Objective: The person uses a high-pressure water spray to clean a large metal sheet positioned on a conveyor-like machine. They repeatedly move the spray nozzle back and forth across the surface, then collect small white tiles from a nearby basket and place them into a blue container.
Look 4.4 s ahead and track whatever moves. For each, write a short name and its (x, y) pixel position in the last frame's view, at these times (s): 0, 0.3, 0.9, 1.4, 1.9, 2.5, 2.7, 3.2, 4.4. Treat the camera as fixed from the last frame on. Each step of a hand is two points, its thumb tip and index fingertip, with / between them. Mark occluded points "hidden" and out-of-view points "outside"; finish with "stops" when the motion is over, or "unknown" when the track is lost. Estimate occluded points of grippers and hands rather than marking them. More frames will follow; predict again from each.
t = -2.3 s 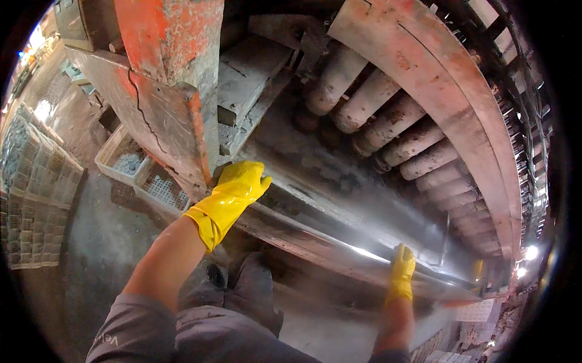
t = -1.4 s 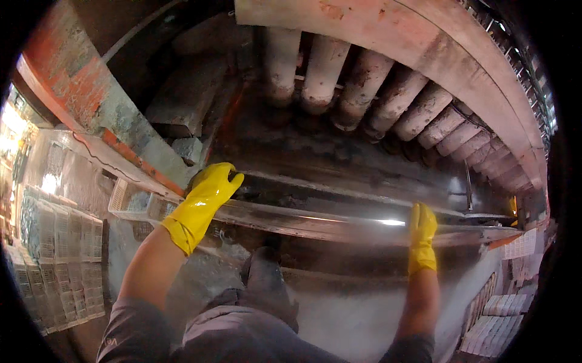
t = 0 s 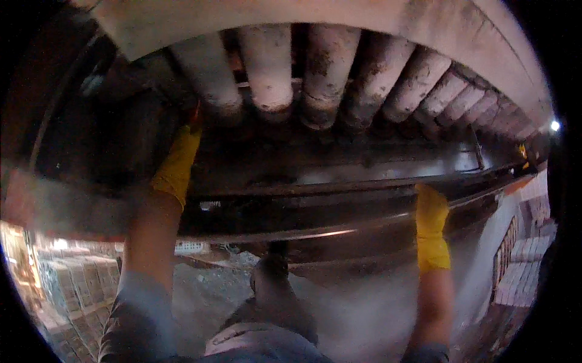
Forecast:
left hand: (198, 126)/(194, 130) (180, 133)/(177, 135) (189, 114)/(185, 114) (206, 97)/(201, 95) (192, 114)/(185, 109) (272, 191)/(270, 179) (251, 263)/(245, 241) (236, 251)/(221, 241) (218, 229)/(206, 225)
right hand: (421, 190)/(420, 185) (430, 224)/(426, 217) (453, 249)/(447, 239) (446, 247)/(442, 239) (437, 227)/(433, 220) (437, 218)/(436, 216) (432, 215)/(434, 211) (421, 185)/(424, 192) (427, 164)/(432, 167)

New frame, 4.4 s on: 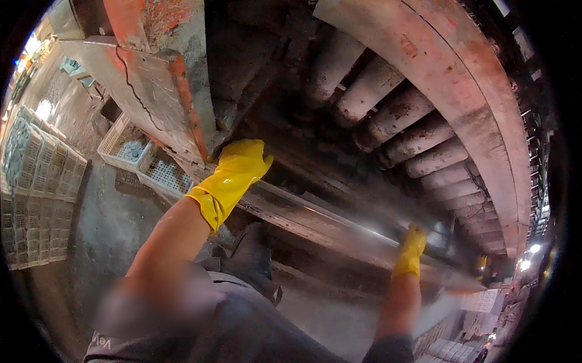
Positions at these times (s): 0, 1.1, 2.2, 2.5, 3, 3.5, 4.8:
left hand: (270, 156)/(258, 147) (289, 134)/(277, 126) (274, 158)/(262, 147) (273, 160)/(261, 147) (270, 169)/(259, 154) (264, 175)/(253, 161) (271, 157)/(262, 145)
right hand: (413, 220)/(413, 226) (419, 203)/(422, 206) (413, 222)/(412, 227) (412, 223)/(413, 228) (409, 233)/(409, 238) (405, 241)/(405, 245) (410, 222)/(411, 227)

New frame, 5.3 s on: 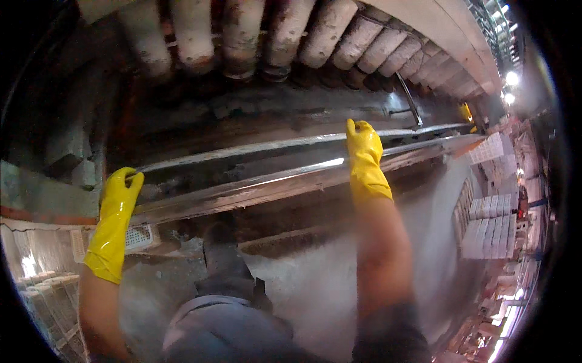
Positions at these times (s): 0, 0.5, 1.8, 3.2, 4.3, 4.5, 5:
left hand: (139, 175)/(132, 171) (132, 173)/(125, 169) (155, 191)/(144, 186) (162, 226)/(149, 217) (162, 233)/(151, 223) (160, 225)/(151, 214) (150, 213)/(141, 207)
right hand: (352, 119)/(359, 124) (351, 114)/(357, 120) (360, 139)/(365, 142) (370, 175)/(377, 175) (368, 181)/(386, 179) (367, 172)/(391, 167) (385, 161)/(401, 158)

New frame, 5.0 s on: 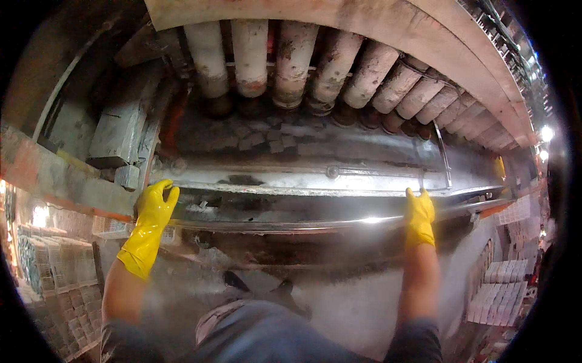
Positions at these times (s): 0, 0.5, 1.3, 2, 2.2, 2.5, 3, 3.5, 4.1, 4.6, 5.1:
left hand: (175, 191)/(169, 183) (162, 179)/(154, 176) (163, 151)/(151, 154) (160, 145)/(148, 149) (157, 144)/(147, 148) (159, 155)/(150, 157) (161, 165)/(151, 166) (164, 166)/(153, 165) (164, 174)/(153, 173) stops
right hand: (407, 189)/(423, 189) (405, 186)/(415, 190) (408, 173)/(410, 172) (409, 166)/(411, 168) (409, 169)/(412, 171) (412, 174)/(413, 176) (413, 184)/(414, 184) (414, 187)/(420, 190) (412, 195)/(416, 201) stops

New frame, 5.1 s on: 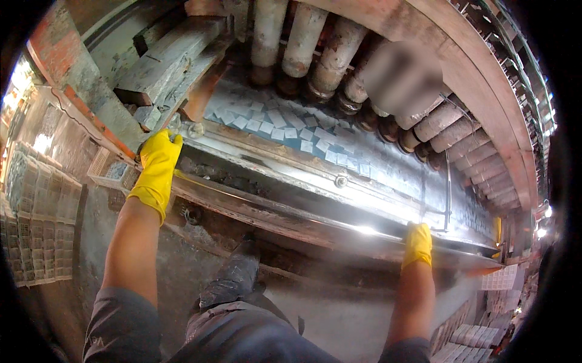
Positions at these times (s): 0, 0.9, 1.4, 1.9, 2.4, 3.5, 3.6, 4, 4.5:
left hand: (178, 137)/(167, 134) (184, 123)/(173, 121) (185, 118)/(174, 118) (187, 113)/(174, 114) (189, 109)/(177, 112) (188, 119)/(177, 119) (187, 120)/(176, 120) (183, 125)/(172, 123) (184, 128)/(173, 125)
right hand: (410, 223)/(412, 230) (413, 215)/(414, 214) (413, 204)/(419, 210) unknown

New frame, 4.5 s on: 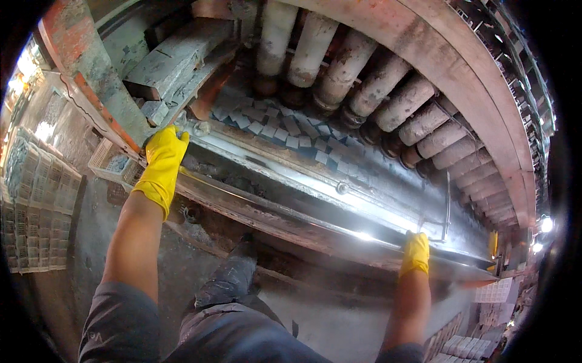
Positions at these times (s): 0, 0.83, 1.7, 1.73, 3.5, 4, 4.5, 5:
left hand: (185, 134)/(174, 130) (184, 139)/(175, 134) (184, 131)/(173, 128) (185, 131)/(173, 127) (186, 118)/(173, 119) (187, 122)/(174, 121) (186, 126)/(175, 124) (186, 130)/(175, 126)
right hand: (409, 232)/(410, 239) (405, 238)/(408, 244) (410, 226)/(412, 233) (410, 226)/(412, 233) (412, 212)/(416, 221) (412, 215)/(416, 223) (411, 220)/(415, 227) (412, 225)/(414, 231)

